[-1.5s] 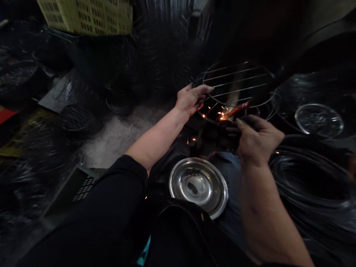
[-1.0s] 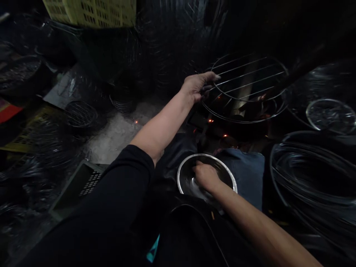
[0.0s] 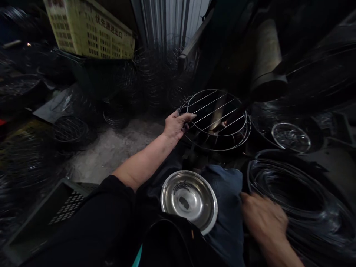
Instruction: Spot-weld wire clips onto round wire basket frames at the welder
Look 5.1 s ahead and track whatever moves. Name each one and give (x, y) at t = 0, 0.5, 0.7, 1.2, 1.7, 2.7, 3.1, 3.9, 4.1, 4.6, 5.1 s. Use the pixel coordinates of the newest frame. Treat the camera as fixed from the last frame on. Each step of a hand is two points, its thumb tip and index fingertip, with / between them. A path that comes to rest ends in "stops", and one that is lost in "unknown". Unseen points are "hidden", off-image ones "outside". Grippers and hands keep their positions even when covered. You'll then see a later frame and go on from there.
round wire basket frame: (215, 119) (210, 118) (207, 117) (208, 118) (214, 119) (215, 113) (216, 112) (216, 114) (215, 116) (217, 119) hidden
small wire clip: hidden (228, 192) (228, 186) (227, 169) (226, 149) (217, 135) (218, 133) (217, 133) (216, 134) hidden hidden
left hand: (196, 115)/(187, 114) (191, 114)/(182, 113) (190, 115)/(181, 113) (191, 114)/(181, 113) (195, 115)/(185, 114) (195, 111)/(187, 109) (196, 108)/(188, 107) (197, 108)/(187, 107) (197, 108)/(189, 108) (211, 113)/(209, 97) unknown
right hand: (247, 203)/(241, 205) (241, 198)/(232, 203) (248, 199)/(239, 204) (254, 195)/(249, 201) (232, 155)/(227, 152) (219, 136)/(222, 137) (220, 133)/(224, 134) (218, 136)/(220, 135) (219, 135)/(220, 136) (220, 152)/(222, 147) (208, 189)/(201, 178)

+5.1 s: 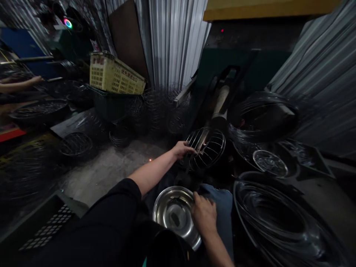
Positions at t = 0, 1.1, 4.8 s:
right hand: (197, 202)/(192, 193) (214, 170)/(217, 167) (215, 188)/(214, 185)

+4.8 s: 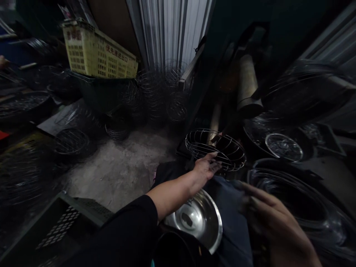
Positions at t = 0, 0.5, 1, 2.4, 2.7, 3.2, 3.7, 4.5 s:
left hand: (216, 154)/(214, 157) (216, 153)/(214, 157) (202, 163)/(202, 151) (211, 162)/(208, 147) (211, 162)/(206, 145) (212, 162)/(206, 145) (212, 156)/(201, 142) (214, 155)/(204, 145)
right hand: (239, 190)/(232, 182) (238, 237)/(242, 220) unknown

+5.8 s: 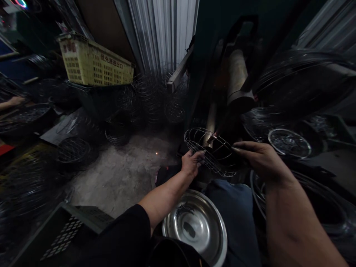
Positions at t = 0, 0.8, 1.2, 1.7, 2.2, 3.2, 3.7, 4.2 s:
left hand: (205, 152)/(200, 151) (201, 148)/(199, 151) (203, 148)/(201, 154) (198, 149)/(200, 156) (213, 165)/(204, 145) (203, 156)/(196, 142) (201, 155)/(193, 142) (202, 155)/(193, 142)
right hand: (231, 153)/(232, 148) (224, 144)/(227, 142) (234, 152)/(234, 147) unknown

